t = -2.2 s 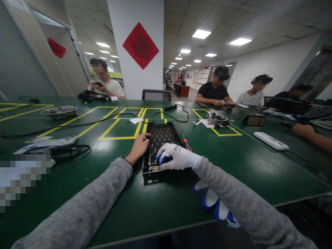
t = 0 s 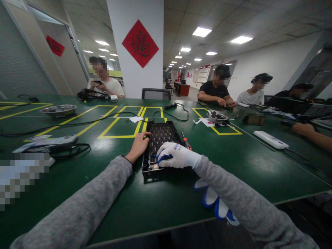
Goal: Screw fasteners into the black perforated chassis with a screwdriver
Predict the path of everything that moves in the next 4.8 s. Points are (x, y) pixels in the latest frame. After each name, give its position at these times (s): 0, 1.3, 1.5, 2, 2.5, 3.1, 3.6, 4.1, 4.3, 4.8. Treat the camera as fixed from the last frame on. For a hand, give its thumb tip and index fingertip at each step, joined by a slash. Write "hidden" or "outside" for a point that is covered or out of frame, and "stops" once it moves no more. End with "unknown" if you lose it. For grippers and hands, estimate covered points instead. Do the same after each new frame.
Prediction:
right hand: (160, 165)/(159, 164) (160, 167)/(159, 164) (159, 167)/(159, 164) (159, 166)/(159, 163) (159, 167)/(158, 164) (159, 166)/(159, 164) (162, 150)/(158, 154) (171, 132)/(171, 130) (168, 135)/(171, 134) (160, 129)/(163, 131)

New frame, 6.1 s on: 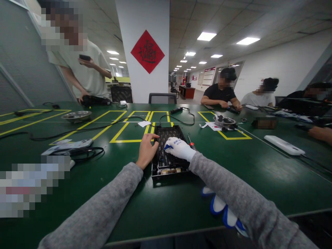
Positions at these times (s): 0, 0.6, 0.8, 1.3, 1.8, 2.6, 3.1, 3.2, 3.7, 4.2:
left hand: (157, 142)/(159, 138) (167, 145)/(164, 147) (167, 145)/(164, 147) (163, 142)/(162, 144) (163, 142)/(164, 143) (157, 141)/(154, 147) stops
right hand: (166, 150)/(167, 148) (166, 147)/(165, 135) (166, 147)/(163, 130) (170, 142)/(169, 139) (167, 141)/(166, 140) (163, 169)/(163, 167) (164, 168)/(163, 168) (164, 168)/(163, 167) (168, 166)/(162, 170) (165, 168)/(161, 169)

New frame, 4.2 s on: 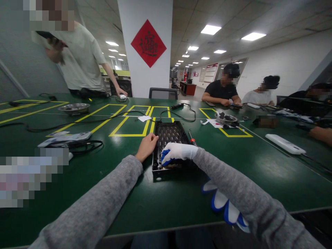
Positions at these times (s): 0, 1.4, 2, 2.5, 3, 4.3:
red and black screwdriver: (193, 141) (193, 141) (193, 141) (194, 144) (198, 127) (173, 124)
left hand: (158, 137)/(155, 142) (156, 151)/(162, 164) (157, 150)/(161, 165) (158, 149)/(164, 161) (161, 148)/(167, 151) (166, 153)/(166, 156)
right hand: (166, 164)/(162, 164) (163, 163)/(162, 163) (168, 159)/(162, 161) (195, 140)/(189, 137) (201, 128)/(197, 124) (174, 129)/(169, 129)

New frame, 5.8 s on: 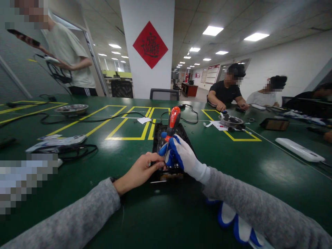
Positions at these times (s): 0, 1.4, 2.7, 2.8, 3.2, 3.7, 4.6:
red and black screwdriver: (171, 129) (173, 131) (174, 132) (172, 132) (171, 138) (174, 133) (172, 131)

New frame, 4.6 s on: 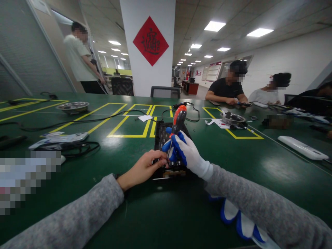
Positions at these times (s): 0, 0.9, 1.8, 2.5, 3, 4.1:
left hand: (167, 160)/(169, 164) (166, 159)/(168, 163) (170, 162)/(165, 165) (165, 159)/(165, 162) (164, 158)/(165, 160) (168, 153)/(166, 158)

